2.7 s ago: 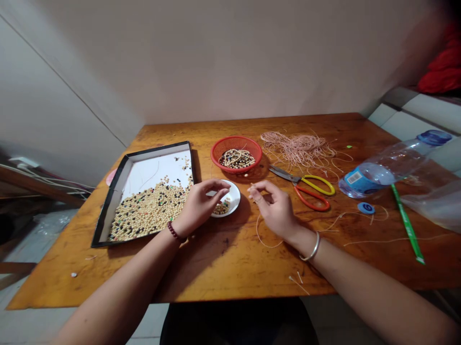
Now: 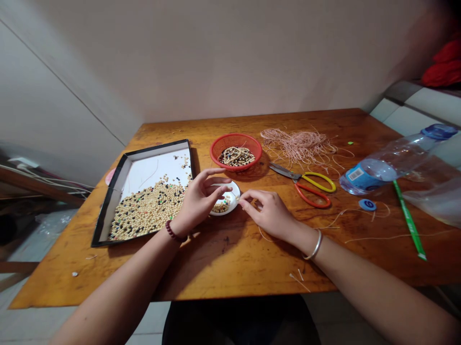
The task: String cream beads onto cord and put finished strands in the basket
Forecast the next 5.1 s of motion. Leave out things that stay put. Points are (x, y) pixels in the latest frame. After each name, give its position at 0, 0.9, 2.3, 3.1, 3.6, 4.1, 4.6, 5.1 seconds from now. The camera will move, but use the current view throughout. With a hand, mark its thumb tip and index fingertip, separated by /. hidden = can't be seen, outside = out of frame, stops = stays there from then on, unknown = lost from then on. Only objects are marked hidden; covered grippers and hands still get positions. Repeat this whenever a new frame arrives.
left hand: (230, 188)/(224, 172) (231, 189)/(225, 173) (231, 192)/(232, 191) (229, 205)/(225, 202) (229, 203)/(227, 203) (230, 194)/(230, 195) stops
right hand: (242, 202)/(239, 205) (239, 201)/(238, 206) (243, 192)/(241, 199) (250, 197)/(246, 201) stops

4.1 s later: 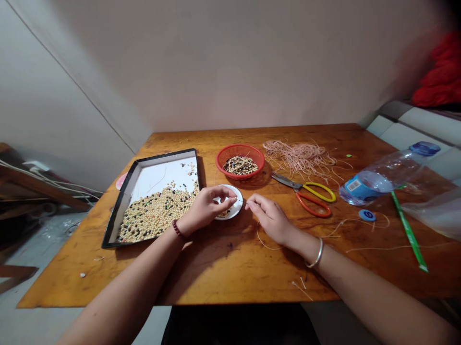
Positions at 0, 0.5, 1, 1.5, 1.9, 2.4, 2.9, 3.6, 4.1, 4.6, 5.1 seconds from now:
left hand: (237, 200)/(235, 201) (235, 199)/(234, 199) (237, 201)/(236, 202) (238, 202)/(236, 202) (238, 201)/(236, 202) (238, 202)/(237, 202) (237, 198)/(235, 193) (239, 198)/(234, 194) (242, 202)/(237, 197) (244, 204)/(240, 202) (227, 194)/(228, 191)

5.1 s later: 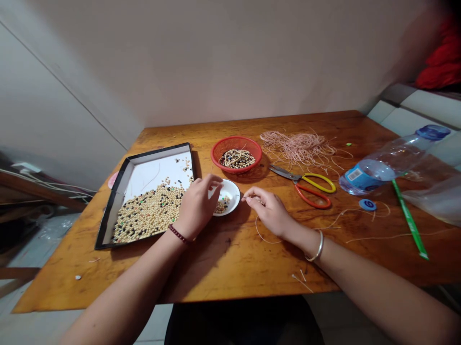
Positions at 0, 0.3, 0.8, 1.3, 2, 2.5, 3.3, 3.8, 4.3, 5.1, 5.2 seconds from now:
left hand: (223, 189)/(223, 186) (229, 204)/(227, 195) (229, 205)/(226, 204) (225, 202)/(222, 205) (224, 202)/(222, 205) (224, 202)/(221, 205) (226, 199)/(225, 198) (235, 196)/(235, 196) stops

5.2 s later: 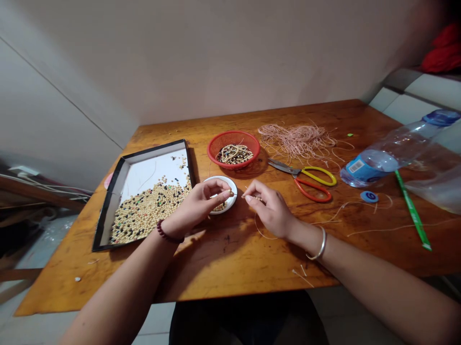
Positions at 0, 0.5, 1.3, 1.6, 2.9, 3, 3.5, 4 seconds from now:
left hand: (233, 194)/(230, 194) (234, 195)/(231, 194) (235, 195)/(232, 195) (234, 194)/(231, 196) (235, 195)/(233, 186) stops
right hand: (246, 196)/(246, 200) (246, 196)/(246, 200) (244, 194)/(247, 200) (243, 196)/(246, 201) (244, 194)/(239, 192) (244, 194)/(237, 190) (244, 195)/(240, 196) (245, 196)/(242, 197)

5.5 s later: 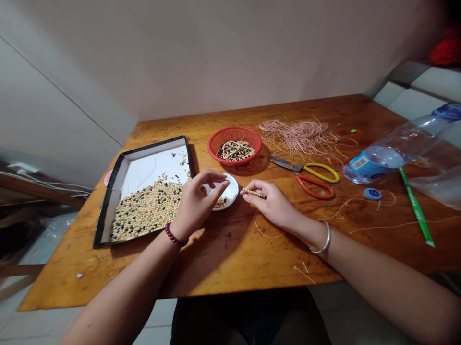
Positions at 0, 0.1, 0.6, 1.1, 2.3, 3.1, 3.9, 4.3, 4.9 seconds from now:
pink cord strung with cream beads: (253, 193) (253, 193) (252, 192) (251, 193) (253, 196) (250, 192) (255, 194) (248, 191) (237, 191)
left hand: (229, 183)/(226, 181) (225, 185)/(224, 182) (229, 199)/(226, 196) (230, 199)/(227, 201) (238, 193)/(238, 195) (237, 193)/(238, 192) (238, 192)/(237, 190) (239, 193)/(238, 192) (226, 182)/(227, 186)

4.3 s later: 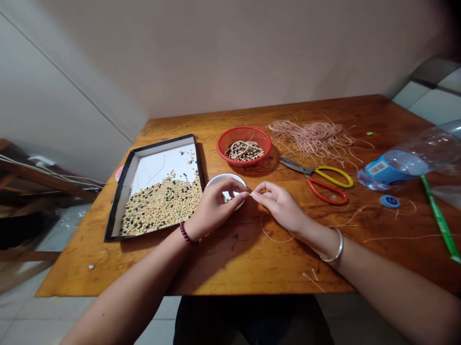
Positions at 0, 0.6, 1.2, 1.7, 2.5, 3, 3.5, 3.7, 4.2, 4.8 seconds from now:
pink cord strung with cream beads: (258, 193) (247, 192) (240, 190) (243, 191) (251, 185) (258, 188) (251, 181) (257, 184) (261, 191) (258, 184)
left hand: (249, 194)/(247, 193) (236, 183)/(237, 186) (226, 176)/(227, 182) (242, 187)/(238, 182) (248, 199)/(249, 192) (246, 199)/(252, 194) (247, 192)/(247, 190) (249, 195)/(251, 193) (249, 197)/(254, 195) (247, 191)/(249, 189)
right hand: (250, 193)/(255, 198) (251, 193)/(251, 199) (248, 199)/(248, 206) (245, 206)/(246, 212) (247, 203)/(253, 212) (248, 203)/(260, 210) (276, 167)/(255, 175) (288, 159)/(256, 164) (292, 161)/(252, 166) (273, 170)/(269, 172)

